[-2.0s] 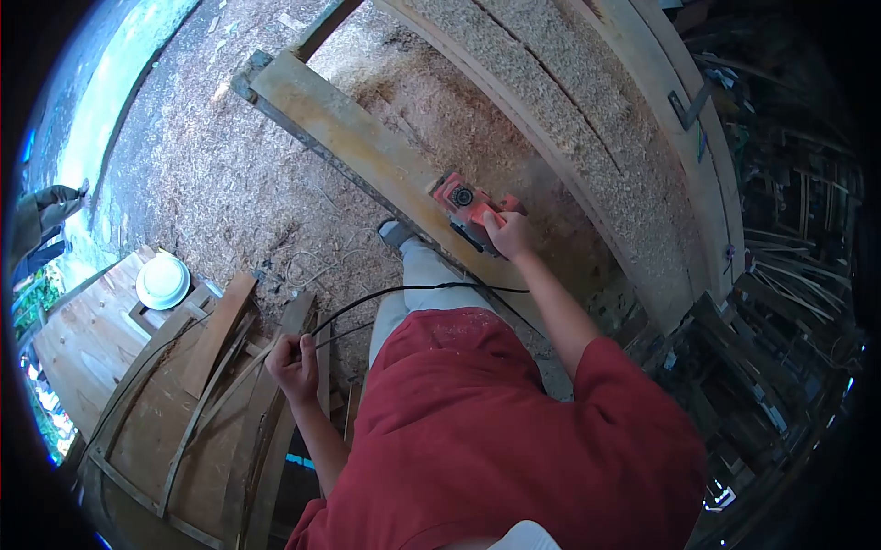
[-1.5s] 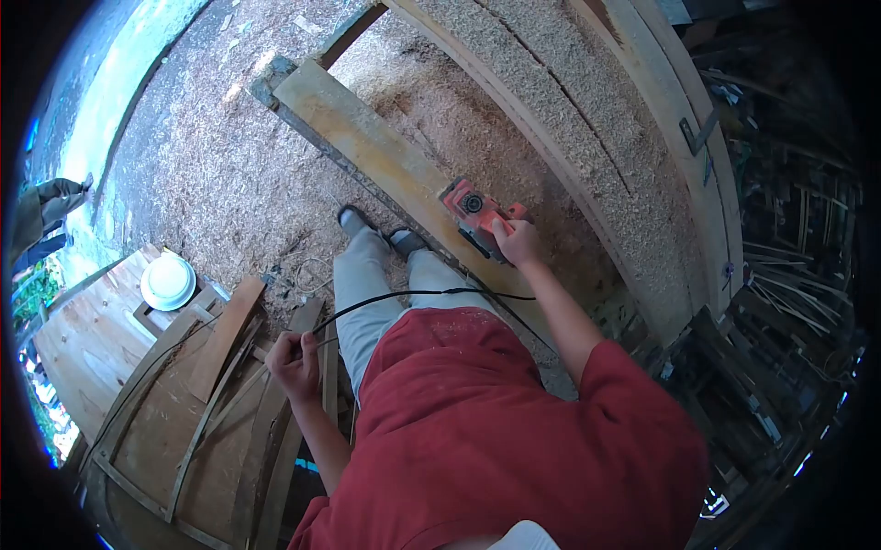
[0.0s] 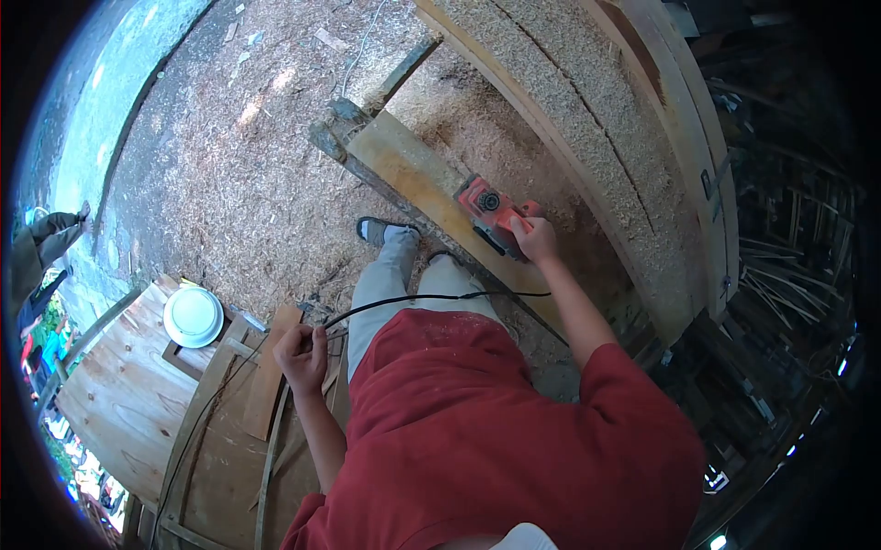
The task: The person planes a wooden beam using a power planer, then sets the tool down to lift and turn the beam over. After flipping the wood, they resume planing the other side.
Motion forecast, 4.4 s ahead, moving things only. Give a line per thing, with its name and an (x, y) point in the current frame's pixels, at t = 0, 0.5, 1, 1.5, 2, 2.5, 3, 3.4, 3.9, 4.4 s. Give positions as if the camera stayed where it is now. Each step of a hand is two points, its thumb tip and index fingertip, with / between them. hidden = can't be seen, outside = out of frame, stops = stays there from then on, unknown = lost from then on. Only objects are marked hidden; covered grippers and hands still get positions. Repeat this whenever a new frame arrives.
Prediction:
red electric planer: (496, 214) (476, 193) (444, 164) (403, 127) (343, 81) (480, 285) (547, 361) (602, 403) (626, 432) (643, 456)
black power cord: (413, 297) (391, 276) (358, 234) (306, 192) (251, 196) (322, 388) (426, 459) (528, 466) (574, 480) (583, 500)
left hand: (318, 326)/(313, 342) (291, 316)/(287, 333) (254, 280)/(254, 299) (211, 241)/(210, 263) (187, 296)/(193, 313) (248, 429)/(256, 435) (343, 494)/(346, 495) (462, 519)/(460, 517) (524, 522)/(520, 521) (551, 524)/(546, 523)
right hand: (513, 219)/(517, 226) (493, 194)/(501, 205) (462, 167)/(473, 179) (420, 126)/(433, 140) (356, 60)/(359, 86) (511, 251)/(504, 276) (572, 348)/(563, 355) (618, 397)/(611, 397) (641, 428)/(635, 426) (656, 454)/(650, 453)

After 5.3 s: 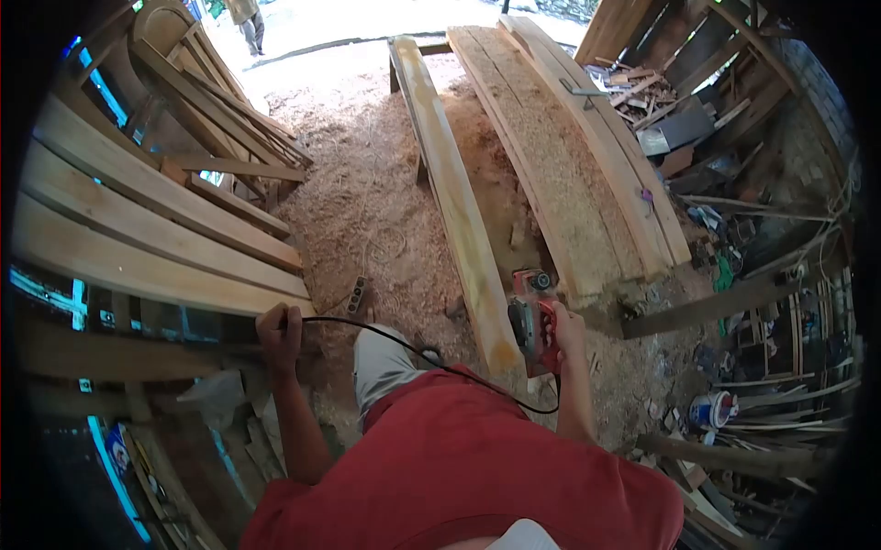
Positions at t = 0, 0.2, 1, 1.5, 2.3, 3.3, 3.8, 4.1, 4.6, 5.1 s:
red electric planer: (535, 322) (559, 381) (538, 414) (524, 407) (518, 394) (508, 365) (504, 341) (500, 323) (493, 291) (486, 268)
black power cord: (406, 344) (442, 401) (474, 456) (474, 435) (466, 414) (452, 378) (448, 345) (446, 323) (445, 283) (437, 259)
left hand: (294, 306)/(285, 325) (334, 381)/(327, 398) (380, 471)/(376, 489) (387, 463)/(382, 481) (384, 446)/(380, 462) (369, 397)/(365, 414) (367, 355)/(361, 372) (369, 327)/(362, 343) (371, 277)/(364, 293) (367, 251)/(357, 266)
right hand: (555, 301)/(548, 319) (579, 362)/(570, 378) (550, 409)/(545, 420) (532, 402)/(528, 415) (526, 391)/(525, 405) (518, 363)/(518, 379) (513, 341)/(513, 357) (509, 323)/(509, 339) (500, 290)/(500, 307) (492, 265)/(493, 282)

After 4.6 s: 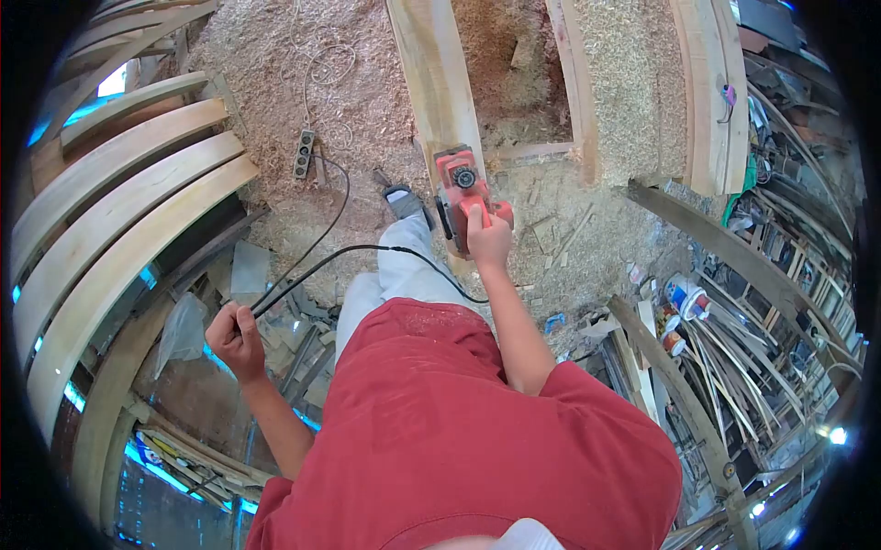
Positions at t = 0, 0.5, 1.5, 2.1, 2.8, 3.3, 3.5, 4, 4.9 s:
red electric planer: (465, 198) (457, 161) (434, 37) outside outside outside outside outside hidden
black power cord: (369, 247) (345, 224) (292, 40) outside outside hidden hidden hidden hidden
left hand: (240, 304)/(242, 327) (210, 286)/(210, 317) (151, 70)/(135, 101) (133, 23)/(120, 49) unknown
right hand: (475, 205)/(473, 223) (467, 161)/(467, 181) (446, 34)/(448, 62) outside/(432, 5) outside outside outside outside unknown

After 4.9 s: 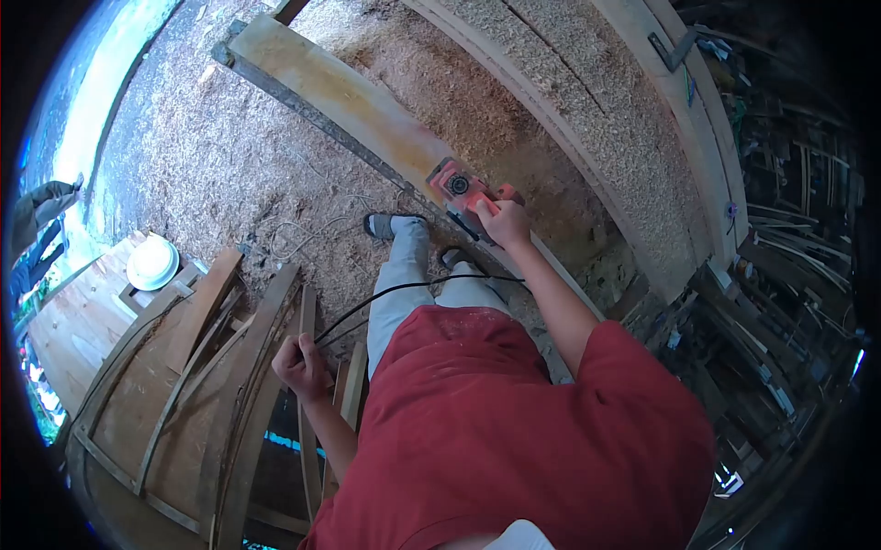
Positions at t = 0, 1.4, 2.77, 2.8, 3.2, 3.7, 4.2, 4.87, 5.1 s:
red electric planer: (467, 197) (350, 101) (274, 41) (273, 41) (257, 33) (235, 22) (217, 20) outside (240, 15)
black power cord: (405, 286) (266, 176) (188, 86) (187, 84) (176, 75) (161, 68) (146, 81) (138, 121) (149, 160)
left hand: (302, 333)/(307, 353) (174, 239)/(177, 266) (117, 131)/(115, 150) (116, 129)/(115, 148) (111, 116)/(106, 136) (100, 113)/(95, 132) (90, 144)/(89, 161) (82, 220)/(89, 235) (86, 250)/(96, 264)
right hand: (480, 202)/(489, 213) (359, 98)/(375, 115) (276, 39)/(291, 52) (275, 38)/(290, 51) (261, 29)/(273, 42) (236, 18)/(249, 29) (223, 5)/(237, 13) outside outside/(250, 4)

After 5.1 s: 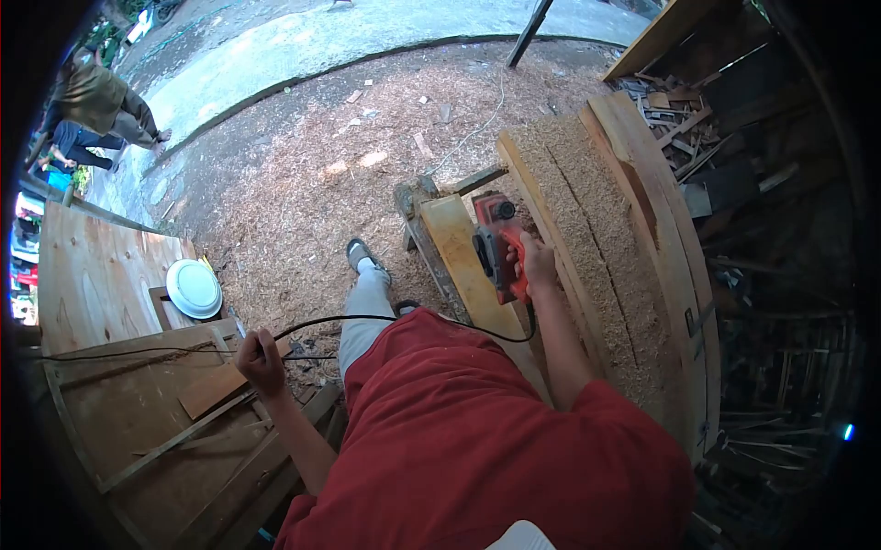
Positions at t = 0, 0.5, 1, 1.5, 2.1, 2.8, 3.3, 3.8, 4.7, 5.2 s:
red electric planer: (502, 247) (519, 317) (546, 452) (579, 510) (613, 544) outside outside outside outside outside
black power cord: (392, 319) (399, 461) outside outside outside outside outside outside outside outside
left hand: (260, 330)/(264, 350) (277, 513)/(282, 520) outside outside outside outside outside outside outside unknown
right hand: (523, 234)/(512, 243) (545, 301)/(531, 312) (574, 442)/(560, 446) (601, 505)/(590, 504) (626, 538)/(620, 540) outside outside outside outside outside

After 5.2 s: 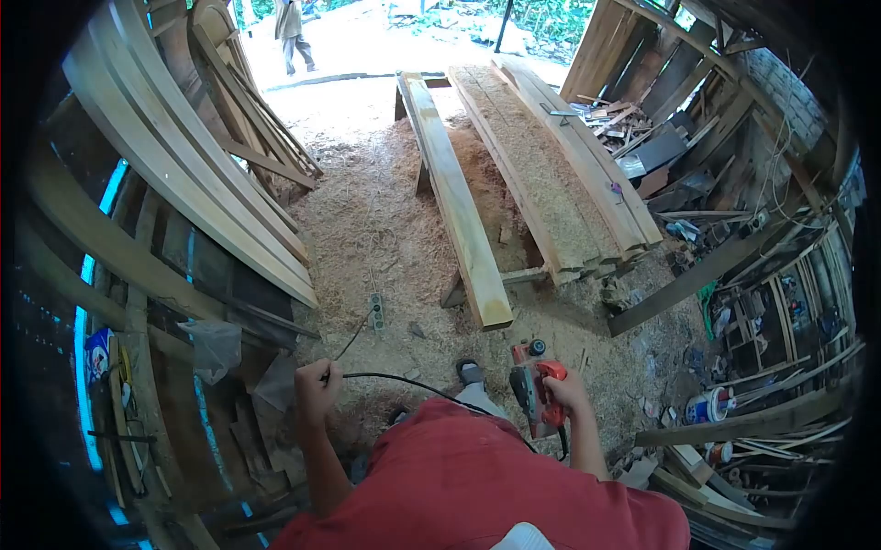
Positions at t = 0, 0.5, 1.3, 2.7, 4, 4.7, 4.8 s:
red electric planer: (537, 389) (541, 397) (558, 405) (576, 345) (528, 332) (511, 315) (509, 314)
black power cord: (441, 381) (434, 398) (495, 423) (516, 399) (449, 355) (448, 326) (449, 323)
right hand: (547, 381)/(547, 381) (548, 385)/(545, 384) (559, 396)/(559, 396) (580, 367)/(581, 357) (535, 340)/(536, 338) (517, 312)/(519, 314) (514, 313)/(517, 315)

